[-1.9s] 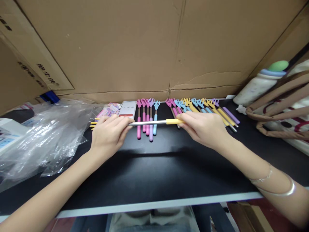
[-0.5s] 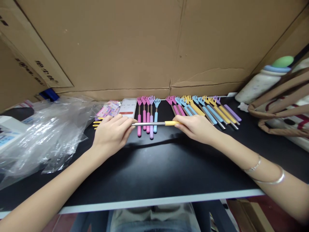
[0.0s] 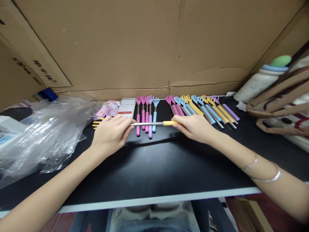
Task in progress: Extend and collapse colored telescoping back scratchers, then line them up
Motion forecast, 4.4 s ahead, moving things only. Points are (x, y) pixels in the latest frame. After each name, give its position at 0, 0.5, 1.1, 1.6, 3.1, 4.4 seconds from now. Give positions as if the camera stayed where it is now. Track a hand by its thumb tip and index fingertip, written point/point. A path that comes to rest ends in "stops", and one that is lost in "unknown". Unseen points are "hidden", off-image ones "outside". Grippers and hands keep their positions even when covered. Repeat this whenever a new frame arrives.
yellow telescoping back scratcher: (148, 124) (148, 124) (148, 124) (148, 125) (149, 131) (150, 133)
left hand: (133, 127)/(133, 125) (132, 126)/(133, 125) (133, 127)/(132, 127) (132, 127)/(132, 126) (135, 131)/(135, 129) (136, 132)/(135, 131)
right hand: (173, 125)/(175, 126) (174, 124)/(176, 125) (173, 125)/(176, 126) (175, 126)/(180, 127) (175, 136)/(180, 136) (174, 138)/(178, 137)

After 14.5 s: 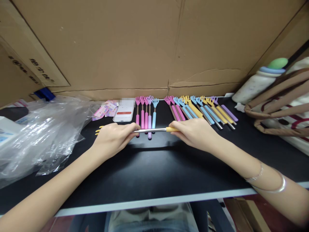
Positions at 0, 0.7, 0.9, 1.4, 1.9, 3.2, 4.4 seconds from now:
left hand: (137, 132)/(136, 130) (137, 133)/(136, 130) (137, 133)/(136, 130) (137, 131)/(130, 132) (137, 130)/(130, 133) (136, 130)/(135, 130) (136, 130)/(136, 129)

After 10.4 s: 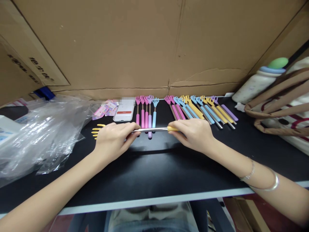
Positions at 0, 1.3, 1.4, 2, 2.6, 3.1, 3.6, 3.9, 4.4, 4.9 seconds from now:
right hand: (169, 130)/(171, 127) (168, 131)/(169, 128) (168, 130)/(168, 127) (167, 130)/(165, 128) stops

